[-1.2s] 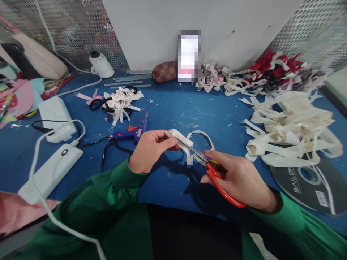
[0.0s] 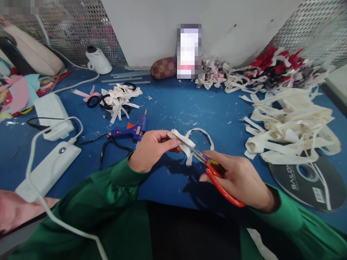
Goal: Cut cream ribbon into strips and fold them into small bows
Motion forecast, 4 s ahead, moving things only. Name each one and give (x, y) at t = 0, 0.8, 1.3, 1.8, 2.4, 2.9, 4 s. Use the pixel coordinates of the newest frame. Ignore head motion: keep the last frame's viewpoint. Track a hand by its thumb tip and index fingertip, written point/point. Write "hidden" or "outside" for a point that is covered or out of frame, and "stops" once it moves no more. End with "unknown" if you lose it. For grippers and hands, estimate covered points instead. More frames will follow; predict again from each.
red and yellow handled scissors: (208, 164) (209, 163) (209, 164) (208, 164) (209, 163) (209, 164) (226, 138)
narrow cream ribbon strip: (188, 142) (189, 141) (189, 141) (189, 144) (189, 144) (190, 144) (201, 156)
left hand: (184, 142)/(183, 143) (181, 137)/(179, 142) (182, 140)/(180, 144) (183, 143)/(182, 147) (182, 139)/(182, 146) (184, 143)/(184, 150) (189, 145)/(187, 149)
right hand: (199, 174)/(201, 159) (198, 173)/(201, 157) (199, 174)/(201, 161) (198, 174)/(200, 159) (198, 175)/(201, 159) (198, 175)/(201, 161) (224, 142)/(230, 128)

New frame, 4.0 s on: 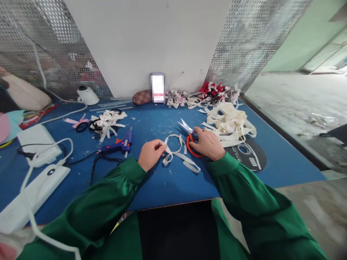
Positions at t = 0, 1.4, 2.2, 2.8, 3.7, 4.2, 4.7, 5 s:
narrow cream ribbon strip: (177, 152) (181, 134) (205, 107) hidden hidden hidden hidden hidden
wide white ribbon strip: hidden hidden hidden hidden (231, 127) (267, 101) (286, 28) (210, 148)
left hand: (167, 145)/(166, 150) (163, 140)/(161, 144) (166, 145)/(167, 143) (168, 145)/(169, 143) (169, 147)/(170, 145) (170, 147)/(170, 146) (168, 143)/(169, 140) (174, 131)/(176, 122)
right hand: (192, 141)/(194, 131) (186, 127)/(186, 130) (207, 93)/(210, 91) (236, 145)/(232, 143) (235, 129)/(232, 128) (291, 68)/(302, 62) (307, 28)/(320, 13) (210, 120)/(205, 114)

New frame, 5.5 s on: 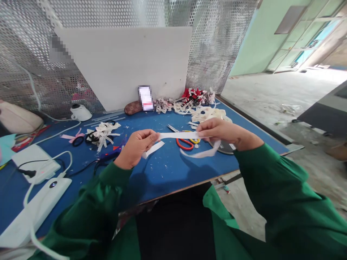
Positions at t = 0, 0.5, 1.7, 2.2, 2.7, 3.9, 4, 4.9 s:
wide white ribbon strip: (182, 135) (186, 136) (205, 146) (208, 149) (207, 153) (170, 158) (170, 152) (183, 112)
left hand: (162, 133)/(157, 143) (144, 137)/(139, 145) (139, 147)/(135, 151) (135, 147)/(132, 150) (134, 146)/(131, 149) (173, 154)/(175, 154) (173, 154)/(173, 156) (169, 150)/(171, 151)
right hand: (197, 136)/(199, 138) (228, 130)/(231, 132) (289, 145)/(286, 137) unknown

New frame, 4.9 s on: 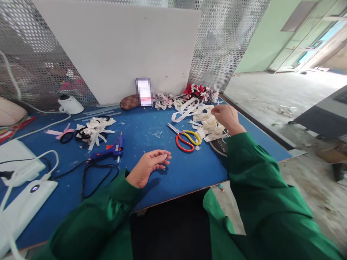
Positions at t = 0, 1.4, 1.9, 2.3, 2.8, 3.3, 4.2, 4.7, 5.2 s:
cream ribbon strip with printed lettering: hidden (186, 146) (179, 154) (200, 157) (171, 162) (146, 159) (146, 148) (158, 122) (156, 110)
left hand: (168, 154)/(170, 154) (182, 144)/(183, 153) (153, 153)/(149, 161) (136, 162)/(131, 174) (83, 166)/(72, 188) (40, 174)/(26, 184) (124, 105)/(132, 109) (164, 112)/(163, 118) (156, 107)/(154, 116)
right hand: (213, 114)/(211, 114) (191, 145)/(190, 150) (222, 151)/(224, 153) unknown

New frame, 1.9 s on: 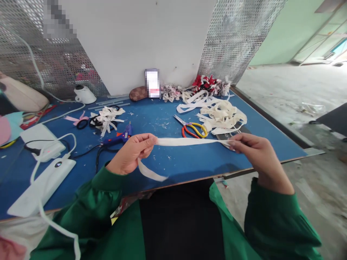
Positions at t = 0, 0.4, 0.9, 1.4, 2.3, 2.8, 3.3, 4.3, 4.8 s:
cream ribbon strip with printed lettering: (184, 142) (205, 145) (177, 148) (153, 144) (153, 133) (165, 110) (164, 97) (169, 99) (170, 100)
left hand: (160, 138)/(155, 146) (144, 146)/(139, 156) (98, 146)/(89, 163) (63, 150)/(53, 156) (134, 90)/(141, 96) (172, 100)/(170, 106) (164, 94)/(162, 103) (170, 99)/(168, 107) (169, 101)/(168, 108)

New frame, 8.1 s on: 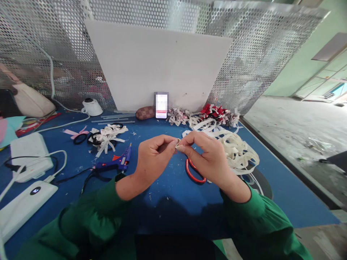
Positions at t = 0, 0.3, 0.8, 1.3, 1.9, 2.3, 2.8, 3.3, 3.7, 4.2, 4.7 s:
cream ribbon strip with printed lettering: (178, 145) (179, 141) (181, 141) (179, 141) (181, 139) (183, 139) (184, 139) (183, 139) (183, 140) (181, 140) (179, 144)
left hand: (177, 141)/(180, 146) (177, 143)/(183, 145) (180, 144)/(183, 147) (184, 149)/(173, 144) (178, 140)/(171, 143) (181, 141)/(182, 141) (183, 142)/(181, 147) (182, 145)/(176, 146) (179, 143)/(172, 149) (179, 141)/(173, 140) (177, 143)/(176, 146)
right hand: (179, 145)/(182, 151) (184, 139)/(185, 145) (184, 138)/(182, 141) (193, 132)/(193, 137) (192, 134)/(192, 139) (195, 132)/(195, 138) (195, 132)/(196, 139) (195, 132)/(196, 139) (196, 134)/(196, 141) (195, 136)/(194, 143) (182, 144)/(182, 150)

